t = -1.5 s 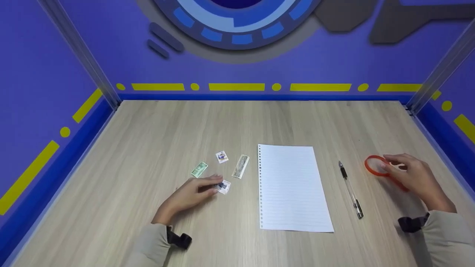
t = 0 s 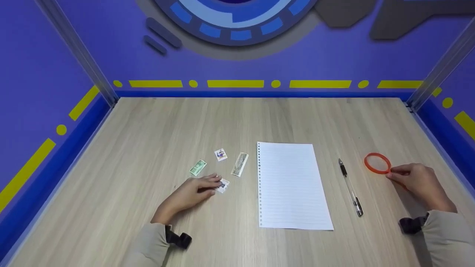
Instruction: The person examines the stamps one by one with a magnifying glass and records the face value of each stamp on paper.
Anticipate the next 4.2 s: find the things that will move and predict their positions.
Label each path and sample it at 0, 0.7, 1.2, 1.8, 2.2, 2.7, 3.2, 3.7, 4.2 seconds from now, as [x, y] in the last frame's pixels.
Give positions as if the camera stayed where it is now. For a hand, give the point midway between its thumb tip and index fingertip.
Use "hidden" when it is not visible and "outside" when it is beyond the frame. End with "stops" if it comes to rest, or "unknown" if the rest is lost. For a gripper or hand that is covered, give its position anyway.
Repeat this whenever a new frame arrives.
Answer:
orange magnifying glass: [387, 171] [385, 172] [383, 168] [373, 163] [362, 160] [344, 158] [322, 161] [296, 164] [273, 172]
right hand: [390, 178] [389, 177] [385, 174] [375, 168] [363, 164] [346, 163] [325, 164] [300, 168] [278, 175]

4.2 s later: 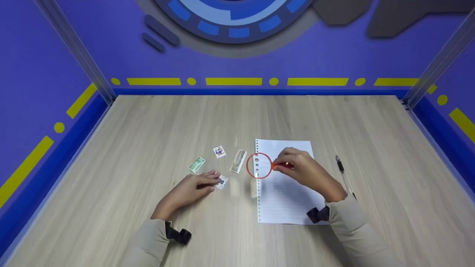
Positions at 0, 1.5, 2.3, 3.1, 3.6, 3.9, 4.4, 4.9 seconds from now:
orange magnifying glass: [272, 166] [240, 188] [245, 183] [253, 175] [266, 169] [275, 166] [297, 159] [317, 153]
right hand: [276, 171] [245, 192] [249, 187] [258, 180] [271, 175] [281, 172] [302, 165] [321, 161]

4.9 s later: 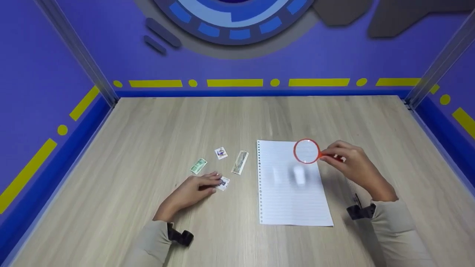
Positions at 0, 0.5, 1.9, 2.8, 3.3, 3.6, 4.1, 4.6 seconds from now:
orange magnifying glass: [319, 154] [342, 153] [390, 163] [391, 172] [391, 173] [389, 168] stops
left hand: [221, 189] [221, 188] [221, 188] [222, 188] [222, 187] [224, 183] [249, 182] [263, 186]
right hand: [323, 162] [346, 161] [389, 171] [392, 178] [393, 176] [392, 171] [377, 162] [360, 164]

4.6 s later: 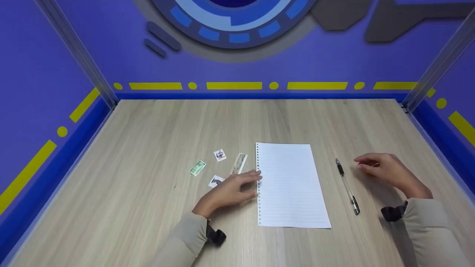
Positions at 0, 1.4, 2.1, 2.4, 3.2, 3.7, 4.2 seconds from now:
black and clear pen: [347, 186] [341, 190] [332, 183] [330, 173] [340, 152] [340, 159] [334, 163]
right hand: [358, 167] [343, 174] [343, 178] [342, 176] [336, 173] [325, 176] [311, 176]

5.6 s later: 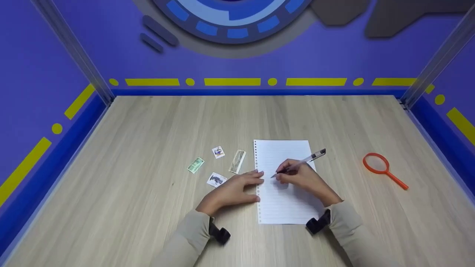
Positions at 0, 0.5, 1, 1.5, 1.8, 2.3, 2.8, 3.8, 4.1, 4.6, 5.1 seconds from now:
black and clear pen: [298, 164] [296, 167] [296, 172] stops
right hand: [280, 178] [278, 181] [277, 184] stops

